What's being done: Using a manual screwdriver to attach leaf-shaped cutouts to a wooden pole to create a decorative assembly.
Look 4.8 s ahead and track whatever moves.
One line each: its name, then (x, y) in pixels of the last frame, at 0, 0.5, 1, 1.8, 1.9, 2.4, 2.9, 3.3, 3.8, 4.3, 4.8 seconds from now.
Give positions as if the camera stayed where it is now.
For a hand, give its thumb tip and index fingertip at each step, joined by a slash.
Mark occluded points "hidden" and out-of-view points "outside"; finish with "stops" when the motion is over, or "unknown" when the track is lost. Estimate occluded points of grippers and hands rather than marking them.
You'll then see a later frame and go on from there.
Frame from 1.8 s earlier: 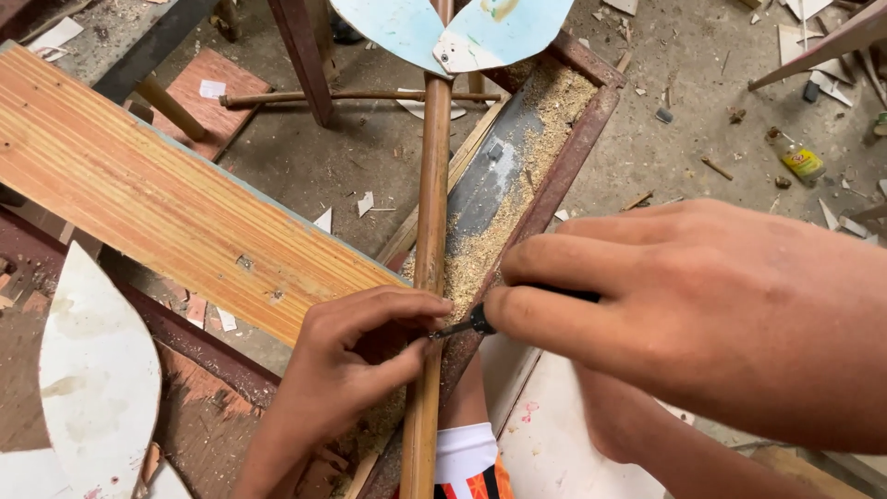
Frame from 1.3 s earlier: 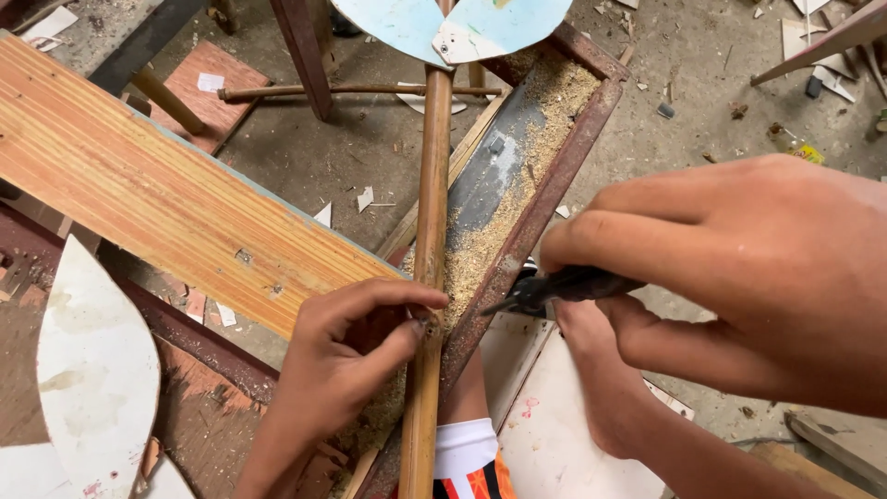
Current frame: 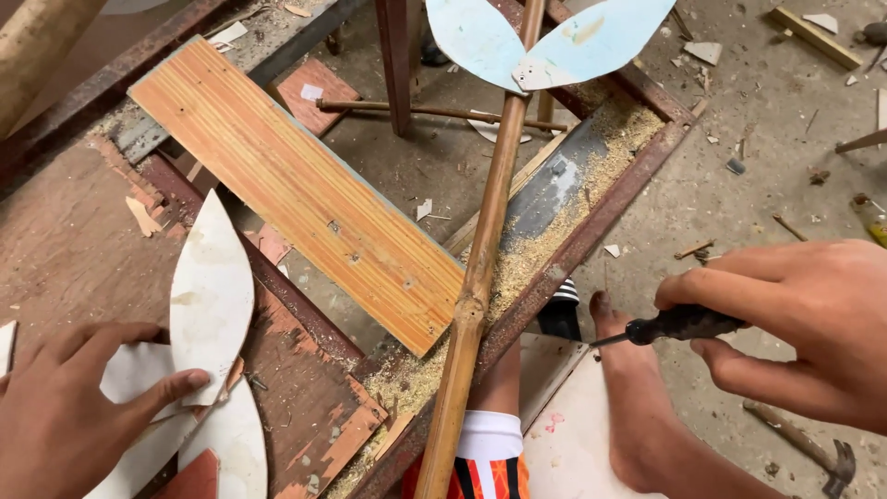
black-handled screwdriver: (665, 326) (665, 335) (702, 315) (573, 333) (568, 332) (570, 318) (589, 295) (575, 312) (572, 315) (569, 307) (570, 305)
white leaf cutout with brown stains: (212, 298) (190, 295) (412, 235) (557, 206) (557, 204) (563, 207) (599, 182) (567, 196) (565, 203) (563, 194) (570, 193)
plain white leaf cutout: (139, 377) (127, 387) (324, 312) (416, 238) (414, 239) (429, 199) (424, 201) (417, 191) (434, 182) (425, 175) (411, 189)
left hand: (201, 373)/(166, 338) (202, 375)/(149, 357) (394, 359)/(341, 310) (505, 323)/(449, 252) (504, 315)/(475, 247) (429, 278)/(439, 281) (452, 256)/(450, 286) (450, 253)/(452, 280) (447, 251)/(448, 288) (474, 288)/(453, 260) (484, 293)/(462, 269)
right hand: (701, 338)/(664, 309) (698, 350)/(666, 325) (766, 277)/(736, 273) (519, 306)/(531, 298) (523, 295)/(542, 290) (551, 261)/(577, 268) (582, 236)/(594, 251) (546, 264)/(575, 282) (534, 278)/(557, 288) (528, 271)/(558, 284) (527, 270)/(562, 290)

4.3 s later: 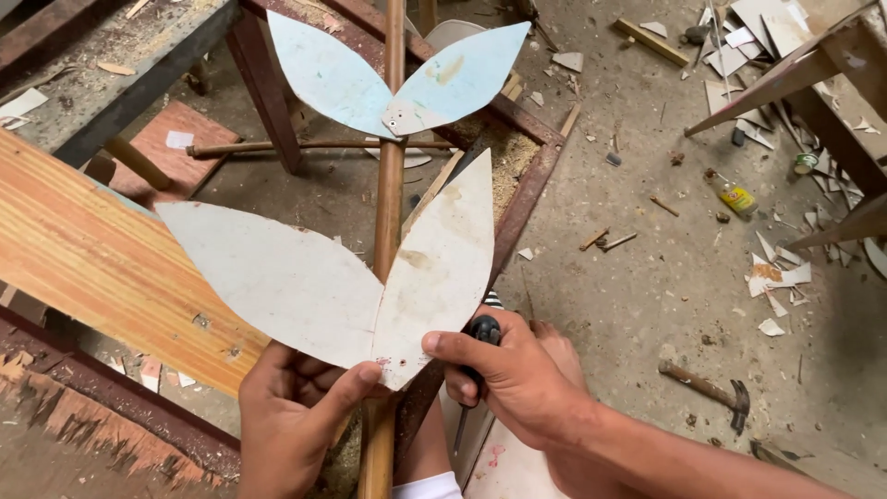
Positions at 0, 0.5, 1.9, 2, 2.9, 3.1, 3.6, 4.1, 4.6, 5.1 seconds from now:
black-handled screwdriver: (474, 371) (474, 372) (476, 378) (477, 379) (480, 383) (475, 385) (472, 385) (473, 385) (481, 386) (483, 394)
white leaf cutout with brown stains: (438, 269) (442, 270) (422, 294) (424, 294) (431, 301) (426, 305) (424, 305) (424, 304) (428, 309) (431, 315)
plain white leaf cutout: (274, 280) (255, 302) (282, 257) (284, 259) (281, 292) (297, 290) stops
left hand: (373, 370)/(347, 339) (385, 373)/(358, 347) (312, 363)/(325, 311) (317, 364)/(328, 309) (343, 366)/(293, 371) (342, 364)/(322, 358) (345, 364)/(328, 364) (353, 381)/(339, 360) (368, 375)/(321, 373) (360, 372)/(330, 375)
right hand: (426, 341)/(460, 347) (423, 343)/(463, 356) (438, 348)/(464, 354) (439, 350)/(464, 355) (437, 349)/(454, 356) (428, 354)/(449, 359) (425, 357)/(440, 362) (427, 354)/(442, 360) (437, 351)/(451, 361) (439, 359)/(457, 362)

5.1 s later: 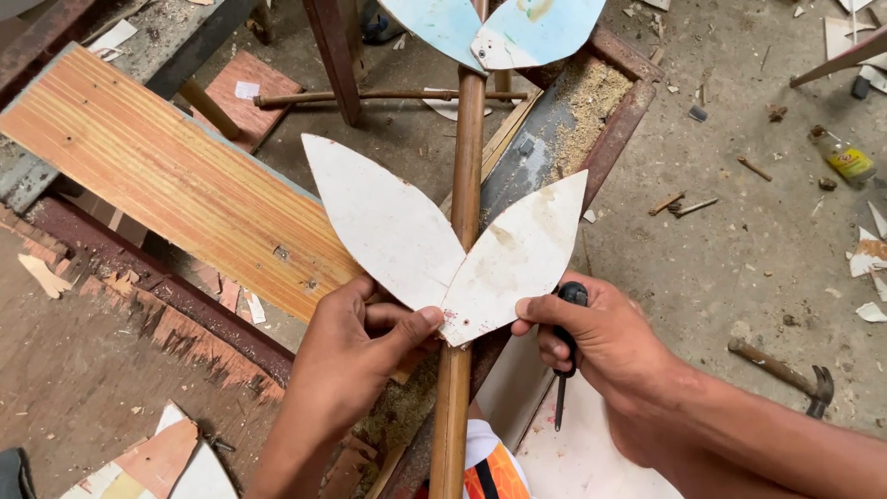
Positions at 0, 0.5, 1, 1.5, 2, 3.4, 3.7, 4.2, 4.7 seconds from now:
black-handled screwdriver: (567, 347) (567, 351) (567, 351) (567, 351) (565, 357) (571, 352) (558, 356) (556, 354) (495, 250)
white leaf cutout with brown stains: (516, 259) (519, 260) (521, 261) (519, 261) (521, 261) (491, 157) (552, 192) (552, 206) (322, 129)
plain white leaf cutout: (384, 225) (384, 225) (384, 225) (384, 225) (383, 226) (233, 181) (303, 189) (330, 196) (120, 214)
left hand: (442, 311)/(411, 313) (438, 310)/(394, 317) (440, 309)/(393, 321) (440, 308)/(402, 318) (441, 306)/(413, 304) (373, 288)/(366, 361) (428, 304)/(384, 283) (445, 309)/(400, 263) (267, 259)/(217, 249)
right hand: (519, 307)/(539, 311) (518, 311)/(540, 311) (519, 311)/(542, 313) (519, 310)/(540, 315) (519, 310)/(538, 321) (515, 324)/(507, 313) (497, 325)/(510, 327) (496, 310)/(549, 338) (489, 243)/(431, 198)

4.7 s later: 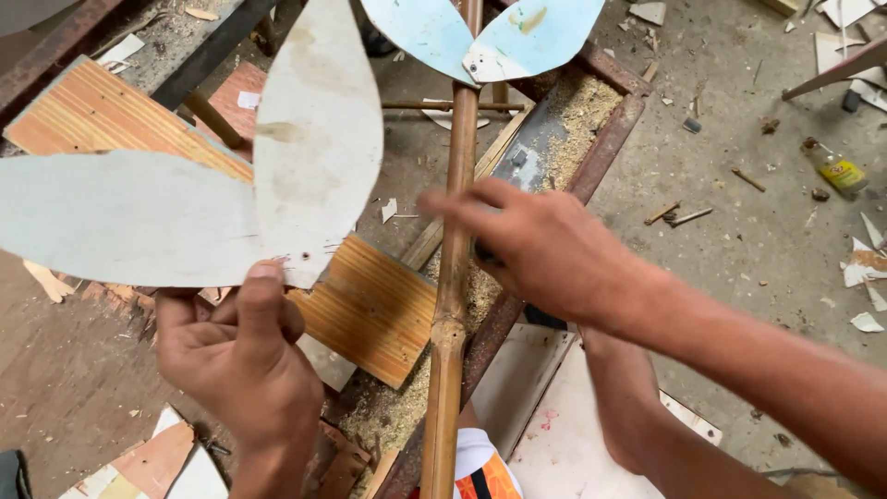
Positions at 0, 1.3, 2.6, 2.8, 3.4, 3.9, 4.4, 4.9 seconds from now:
black-handled screwdriver: (485, 255) hidden (625, 354) (609, 332) (605, 277) (510, 372) (513, 373) (517, 378)
white leaf cutout with brown stains: (319, 139) (95, 179) (485, 320) (496, 323) (487, 304) (482, 293) (480, 299) (480, 304)
plain white leaf cutout: (125, 218) outside (345, 299) (366, 298) (346, 302) (351, 306) (350, 309) (343, 332)
small dark screw: (220, 448) hidden hidden hidden hidden (430, 390) (432, 395) hidden
left hand: (264, 262)/(216, 252) outside (416, 386)/(384, 370) (423, 378)/(401, 359) (413, 377)/(377, 366) (417, 376)/(377, 370) (413, 379)/(351, 361) (419, 399)/(360, 365)
right hand: (479, 248)/(423, 204) (300, 360)/(316, 348) (545, 360)/(527, 360) (546, 332)/(539, 328) (543, 279)/(542, 267) (460, 376)/(449, 374) (454, 392)/(459, 385) (459, 399)/(473, 392)

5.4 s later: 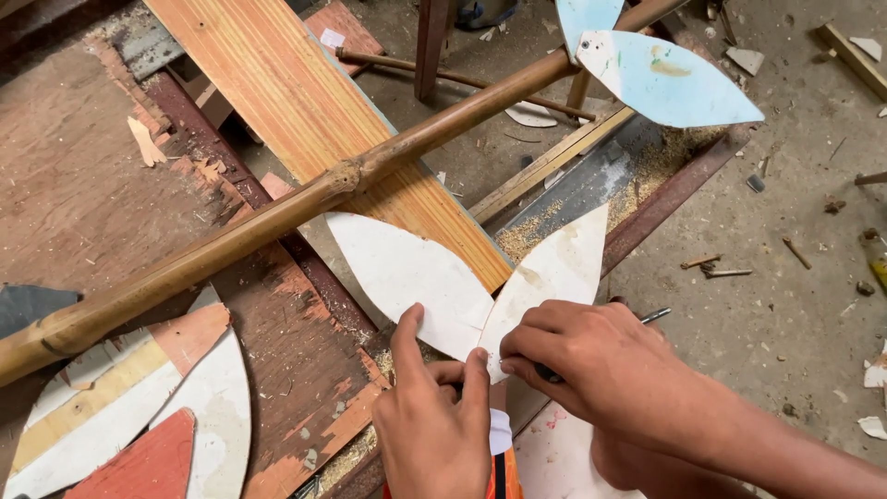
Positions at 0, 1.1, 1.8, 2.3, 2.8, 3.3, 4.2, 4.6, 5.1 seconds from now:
black-handled screwdriver: (568, 363) (555, 332) (550, 336) (555, 332) (590, 347) (599, 338) (591, 369) (578, 359) (575, 338)
white leaf cutout with brown stains: (552, 280) (550, 265) (556, 266) (561, 268) (555, 274) (555, 272) (574, 292) (574, 300) (556, 279)
plain white leaf cutout: (412, 281) (410, 266) (416, 265) (413, 264) (410, 262) (412, 261) (415, 263) (415, 263) (406, 263)
left hand: (478, 356)/(419, 310) (476, 332)/(442, 334) (498, 358)/(498, 343) (503, 348)/(501, 345) (494, 348)/(497, 346) (494, 342)/(495, 348) (523, 355)/(507, 326) (528, 363)/(495, 313) (530, 355)/(471, 354)
right hand: (506, 363)/(515, 361) (501, 348)/(505, 347) (497, 349)/(513, 359) (503, 345)/(528, 357) (608, 375)/(606, 325) (620, 374)/(623, 323) (559, 389)/(708, 408) (646, 401)/(589, 347) (582, 390)/(606, 310)

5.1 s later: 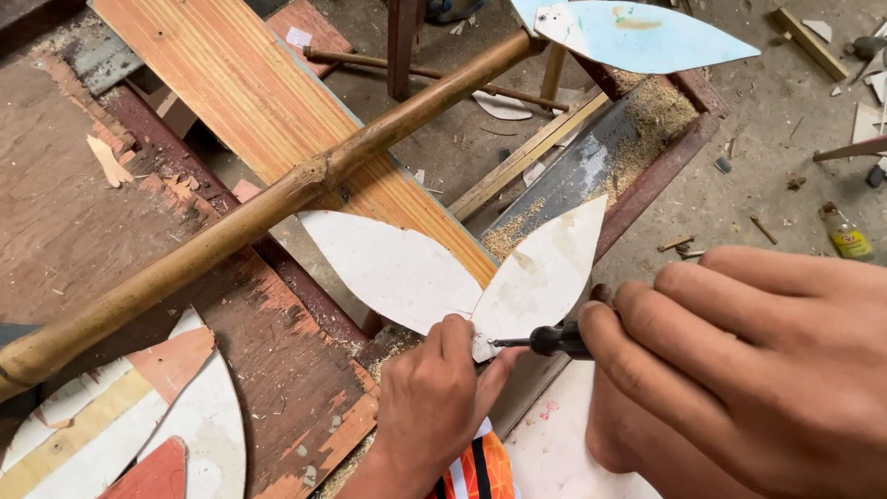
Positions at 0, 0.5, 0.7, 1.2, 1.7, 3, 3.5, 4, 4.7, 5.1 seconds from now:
black-handled screwdriver: (565, 340) (577, 364) (561, 343) (568, 360) (551, 350) (578, 346) (581, 336) (572, 337) (587, 353) (589, 352)
white leaf cutout with brown stains: (541, 274) (534, 269) (533, 266) (535, 268) (536, 265) (540, 272) (566, 272) (566, 272) (563, 266) (551, 263)
plain white leaf cutout: (391, 269) (391, 268) (389, 269) (390, 267) (392, 268) (400, 270) (411, 275) (411, 275) (398, 257) (398, 255)
right hand: (576, 391)/(594, 310) (592, 377)/(657, 377) (616, 381)/(565, 313) (546, 376)/(670, 397) (608, 426)/(571, 336) (552, 368)/(668, 358) (571, 346)/(696, 343) (626, 392)/(664, 343) (647, 412)/(608, 338) (575, 357)/(682, 433)

